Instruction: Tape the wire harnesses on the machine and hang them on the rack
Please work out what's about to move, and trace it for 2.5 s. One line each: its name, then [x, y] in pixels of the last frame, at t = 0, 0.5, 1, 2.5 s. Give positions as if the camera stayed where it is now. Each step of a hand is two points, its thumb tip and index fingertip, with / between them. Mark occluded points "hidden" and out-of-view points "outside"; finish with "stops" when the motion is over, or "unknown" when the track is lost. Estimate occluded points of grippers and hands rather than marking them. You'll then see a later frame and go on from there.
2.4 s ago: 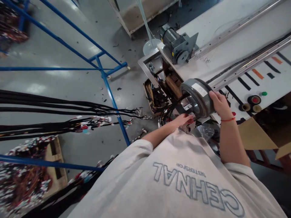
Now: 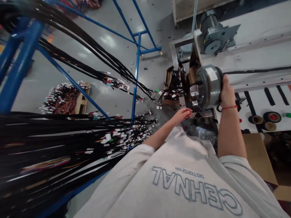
left hand: [189, 112]/[191, 112] [172, 103]/[175, 103] [178, 106]/[180, 106] [197, 91]/[197, 99]

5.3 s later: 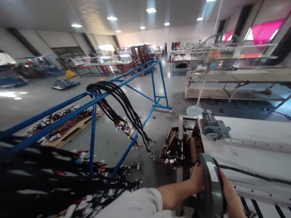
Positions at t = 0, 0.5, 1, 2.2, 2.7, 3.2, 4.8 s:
right hand: [219, 168]/[212, 172] [218, 168]/[210, 176] [221, 172]/[221, 189] [222, 172]/[225, 191] [222, 171]/[224, 189] [221, 172]/[220, 188] [219, 173]/[215, 186]

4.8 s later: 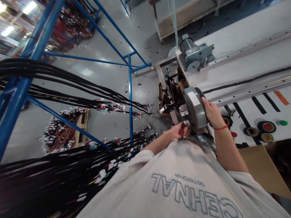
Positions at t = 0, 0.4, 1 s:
left hand: [186, 122]/[186, 126] [186, 119]/[188, 124] [187, 125]/[188, 119]
right hand: [201, 97]/[200, 109] [202, 98]/[202, 110] [207, 101]/[208, 114]

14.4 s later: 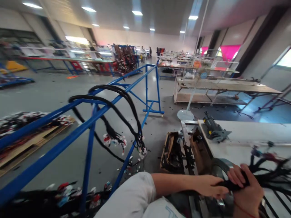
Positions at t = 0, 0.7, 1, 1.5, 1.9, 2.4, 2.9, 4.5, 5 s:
black wire harness with white connectors: [230, 185] [237, 200] [234, 188] [235, 188] [190, 213] [187, 193] [206, 181] [205, 185] [205, 186]
left hand: [230, 192]/[219, 195] [213, 192]/[208, 204] [226, 196]/[218, 198] [215, 187]/[213, 197] [176, 194]/[168, 194] [173, 185]/[163, 195] [203, 174]/[199, 180] [204, 192]/[204, 191] [218, 212]/[210, 194]
right hand: [238, 166]/[242, 177] outside/[280, 194] [267, 177]/[259, 183] [283, 179]/[269, 175] [204, 195]/[198, 203] [215, 182]/[212, 191] [214, 168]/[210, 165] [215, 215]/[215, 211] [216, 214]/[217, 211]

